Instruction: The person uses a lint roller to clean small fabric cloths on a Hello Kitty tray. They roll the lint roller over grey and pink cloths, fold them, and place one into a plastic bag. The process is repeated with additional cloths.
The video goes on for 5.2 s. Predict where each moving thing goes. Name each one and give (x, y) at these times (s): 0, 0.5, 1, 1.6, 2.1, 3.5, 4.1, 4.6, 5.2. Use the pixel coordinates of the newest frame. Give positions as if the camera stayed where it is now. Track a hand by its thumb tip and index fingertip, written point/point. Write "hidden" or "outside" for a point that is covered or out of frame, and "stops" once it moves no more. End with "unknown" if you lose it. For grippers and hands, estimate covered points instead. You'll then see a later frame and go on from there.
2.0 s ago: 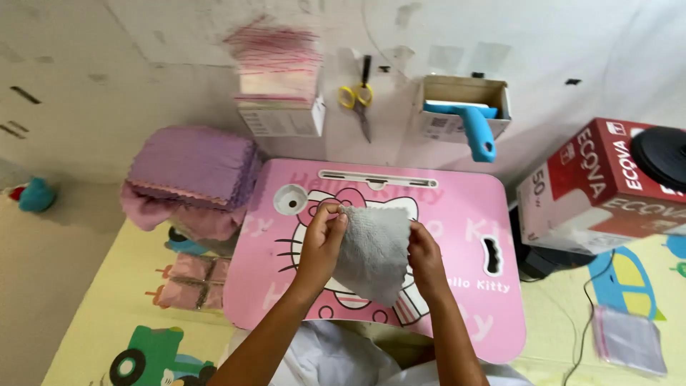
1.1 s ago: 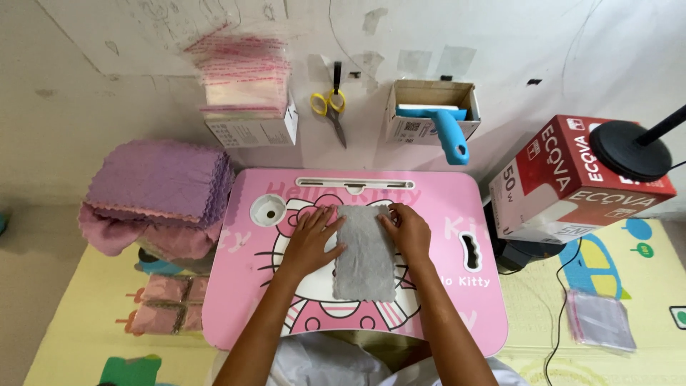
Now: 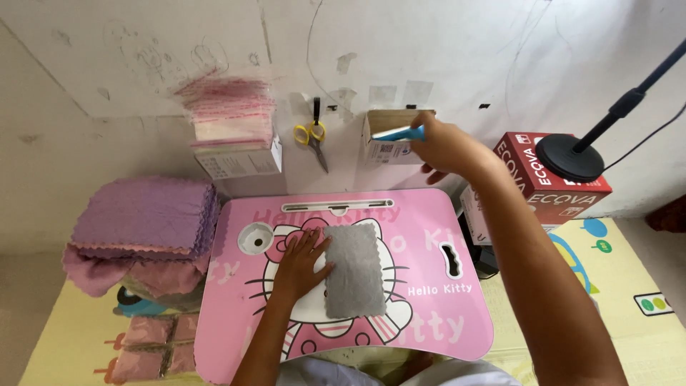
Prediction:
blue lint roller: (407, 134) (389, 226) (365, 248) (379, 284) (352, 224) (376, 296) (344, 242) (376, 314) (339, 240)
left hand: (334, 263)/(332, 240) (330, 263)/(326, 234) (329, 263)/(317, 231) (329, 263)/(316, 230) (326, 264)/(318, 234) (325, 254)/(307, 229) (310, 248)/(307, 232) (319, 250)/(308, 233) (307, 245)/(303, 231)
right hand: (407, 147)/(411, 122) (407, 265)/(405, 239) (372, 274)/(366, 252) (386, 317)/(383, 292) (358, 244)/(354, 229) (382, 335)/(379, 309) (348, 270)/(343, 250) (386, 357)/(380, 327) (342, 266)/(337, 248)

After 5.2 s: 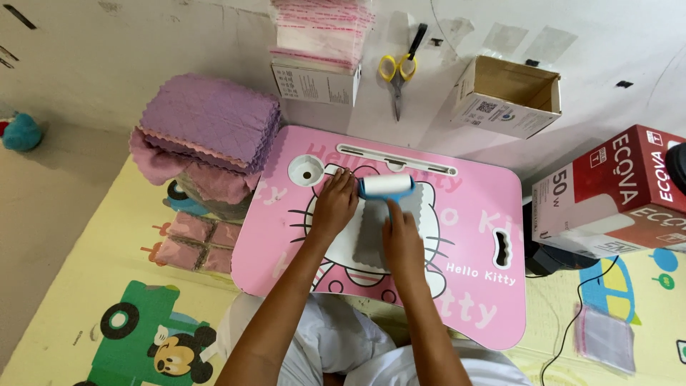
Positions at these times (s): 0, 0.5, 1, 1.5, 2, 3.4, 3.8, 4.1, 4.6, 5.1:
grey and pink two-sided cloth: (375, 227) (375, 227) (375, 227) (375, 227) (375, 227) (387, 225) (387, 227) (391, 228) (394, 224) (394, 213)
blue lint roller: (388, 195) (396, 271) (375, 181) (463, 195) (548, 76) (517, 107) stops
left hand: (355, 190)/(355, 175) (370, 200)/(355, 176) (344, 190)/(344, 165) (369, 206)/(360, 175) (371, 207)/(359, 176) (349, 265)/(358, 253) (358, 264)/(362, 253) (359, 262)/(369, 251) (365, 241)/(367, 235) (376, 193)/(375, 193)
right hand: (388, 221)/(388, 202) (399, 310)/(397, 284) (377, 207)/(376, 188) (459, 241)/(469, 217) (554, 106)/(560, 80) (395, 271)/(395, 267) (407, 267)/(404, 264) (416, 262)/(409, 262) (406, 270)/(415, 251) (423, 208)/(422, 206)

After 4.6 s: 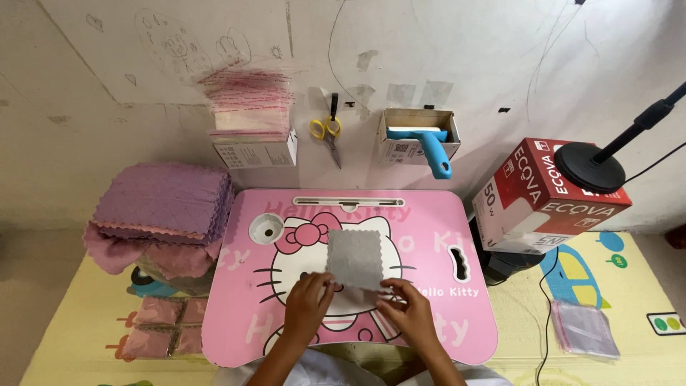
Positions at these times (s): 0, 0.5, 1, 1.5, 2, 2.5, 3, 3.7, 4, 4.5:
grey and pink two-sided cloth: (356, 263) (355, 250) (355, 242) (354, 243) (353, 242) (343, 233) stops
blue lint roller: (427, 143) (427, 143) (427, 143) (427, 143) (427, 143) (427, 143) (413, 138) (386, 229) (373, 264) (361, 232)
left hand: (332, 285)/(333, 279) (335, 237)/(335, 237) (333, 234)/(332, 234) (329, 239)/(329, 238) (347, 274)/(347, 273) (335, 266)/(335, 252) (333, 266)/(336, 250) (332, 268)/(338, 257) (329, 269)/(338, 263) (326, 273)/(338, 264)
right hand: (376, 305)/(382, 284) (381, 242)/(380, 240) (379, 238)/(380, 237) (378, 236)/(378, 231) (339, 222)/(335, 221) (343, 171)/(349, 171) (414, 149)/(423, 134) (399, 267)/(398, 241) (380, 293)/(377, 269) (368, 253)/(363, 236)

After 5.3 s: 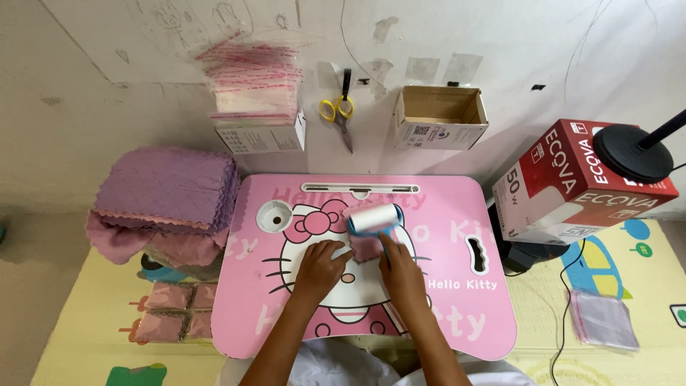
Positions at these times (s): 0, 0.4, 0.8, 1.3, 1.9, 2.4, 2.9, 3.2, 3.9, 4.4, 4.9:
blue lint roller: (378, 227) (380, 238) (380, 235) (387, 254) (382, 243) (462, 146) (438, 108) (431, 113) (450, 128) stops
left hand: (341, 260)/(352, 255) (338, 261)/(351, 252) (341, 259)/(350, 251) (342, 256)/(345, 246) (341, 255)/(343, 245) (350, 258)/(352, 238) (349, 259)/(353, 242) (350, 262)/(355, 251) (353, 269)/(355, 264) (353, 271)/(354, 263) (347, 262)/(349, 257)
right hand: (383, 256)/(380, 235) (384, 267)/(384, 245) (386, 266)/(383, 244) (393, 288)/(391, 264) (392, 272)/(387, 247) (469, 192)/(472, 160) (470, 118)/(458, 109) (459, 117)/(450, 115) (415, 255)/(411, 250) (395, 261)/(389, 261) (391, 266)/(387, 262)

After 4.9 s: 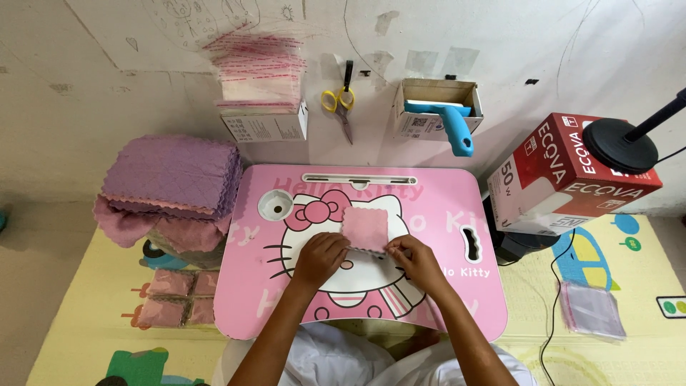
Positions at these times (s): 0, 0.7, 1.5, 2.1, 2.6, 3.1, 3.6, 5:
blue lint roller: (446, 118) (446, 118) (446, 118) (446, 118) (446, 118) (446, 118) hidden (397, 210)
left hand: (346, 248)/(348, 244) (349, 242)/(351, 239) (343, 217)/(344, 217) (340, 218)/(338, 216) (355, 242)/(353, 229) (365, 249)/(369, 246) (361, 248)/(361, 242) (351, 244)/(348, 244)
right hand: (388, 252)/(385, 249) (387, 249)/(384, 243) (379, 210)/(379, 208) (378, 207)/(380, 207) (361, 207)/(358, 202) (354, 203)/(351, 192) (402, 112)/(415, 107) (405, 241)/(404, 218)

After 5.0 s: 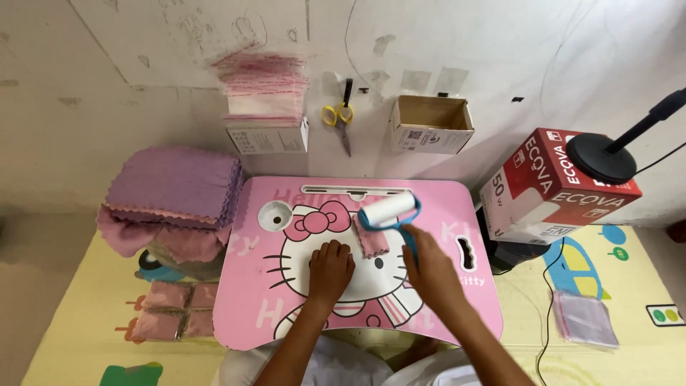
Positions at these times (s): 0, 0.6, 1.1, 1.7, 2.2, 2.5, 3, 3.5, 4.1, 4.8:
blue lint roller: (394, 221) (390, 257) (375, 222) (387, 253) (375, 226) (386, 255) (373, 222) (386, 257) (439, 137) (426, 121)
right hand: (403, 251)/(401, 229) (399, 280)/(397, 262) (382, 241)/(377, 227) (394, 277)/(391, 258) (379, 249)/(377, 232) (394, 283)/(390, 262) (378, 244)/(375, 227) (394, 282)/(392, 261) (451, 177)/(458, 154) (444, 130)/(442, 120)

